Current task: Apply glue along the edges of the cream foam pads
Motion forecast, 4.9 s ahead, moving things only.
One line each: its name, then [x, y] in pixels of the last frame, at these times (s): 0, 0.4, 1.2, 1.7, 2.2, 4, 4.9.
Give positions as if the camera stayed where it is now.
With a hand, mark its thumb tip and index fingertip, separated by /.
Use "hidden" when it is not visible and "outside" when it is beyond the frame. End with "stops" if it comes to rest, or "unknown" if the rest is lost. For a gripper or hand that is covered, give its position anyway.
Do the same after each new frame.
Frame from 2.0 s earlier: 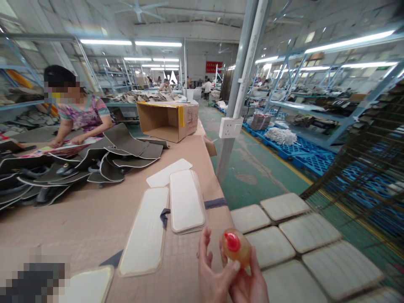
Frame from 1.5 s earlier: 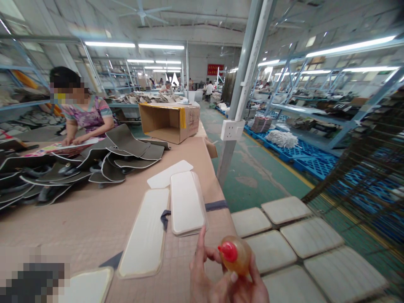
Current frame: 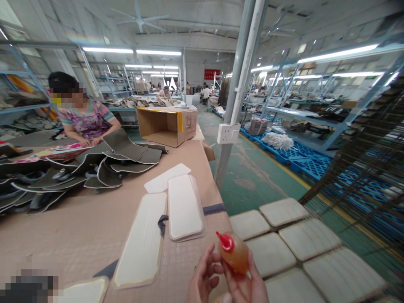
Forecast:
amber glue bottle with red nozzle: [235, 253] [234, 239] [251, 254] [264, 264] [293, 302] outside outside
cream foam pad: [185, 206] [185, 206] [187, 211] [201, 283] outside outside outside
right hand: [246, 253]/[235, 250] [241, 241]/[233, 237] unknown

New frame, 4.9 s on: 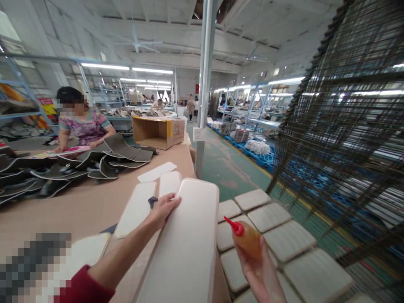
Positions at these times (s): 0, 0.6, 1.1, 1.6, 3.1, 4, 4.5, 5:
amber glue bottle with red nozzle: [247, 238] [214, 231] [214, 205] [208, 223] [224, 232] [213, 234] [230, 231] [243, 232]
cream foam pad: [186, 244] [164, 220] [157, 213] [153, 218] [165, 238] [157, 234] [156, 240] [166, 257]
left hand: [185, 198]/[183, 199] [165, 184]/[168, 185] [159, 181]/[164, 182] [158, 182]/[163, 183] [157, 212]/[152, 205] [154, 209]/[155, 204] [163, 209]/[163, 210] [181, 237]/[173, 244]
right hand: [261, 236]/[249, 231] [219, 228]/[220, 228] [216, 200]/[220, 202] [213, 218]/[215, 218] [236, 230]/[230, 223] [222, 231]/[208, 228] [240, 230]/[234, 227] [252, 234]/[247, 226]

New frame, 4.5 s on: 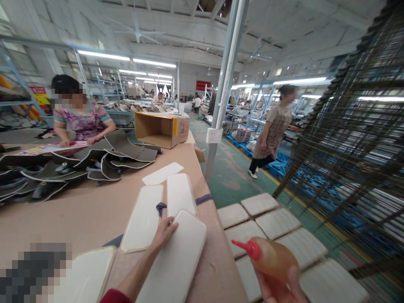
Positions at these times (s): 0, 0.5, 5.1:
amber glue bottle with red nozzle: [273, 259] [289, 261] hidden
cream foam pad: [175, 263] [195, 291] [196, 269]
left hand: [180, 223]/[179, 223] [210, 264]/[200, 271] [206, 207]/[200, 210]
right hand: [291, 262]/[274, 252] [308, 269]/[289, 251] unknown

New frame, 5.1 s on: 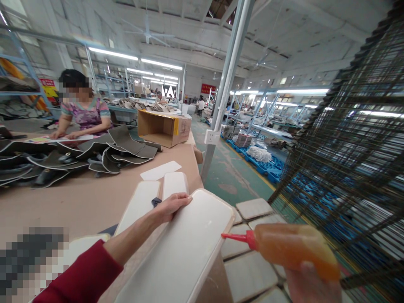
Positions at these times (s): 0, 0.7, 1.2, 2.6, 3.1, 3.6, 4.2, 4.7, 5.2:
amber glue bottle with red nozzle: hidden [279, 248] [277, 252] hidden hidden hidden [270, 265] [269, 256] [268, 249]
cream foam pad: [181, 252] [180, 252] [183, 251] [187, 243] [185, 241] [183, 237] [180, 230] [185, 218] [182, 223]
left hand: [196, 199]/[191, 203] [193, 198]/[187, 201] [194, 197]/[188, 199] [187, 190]/[189, 191] [184, 188]/[186, 191] [180, 188]/[183, 190] [172, 187]/[175, 187] [167, 185]/[169, 185] [151, 215]/[155, 209]

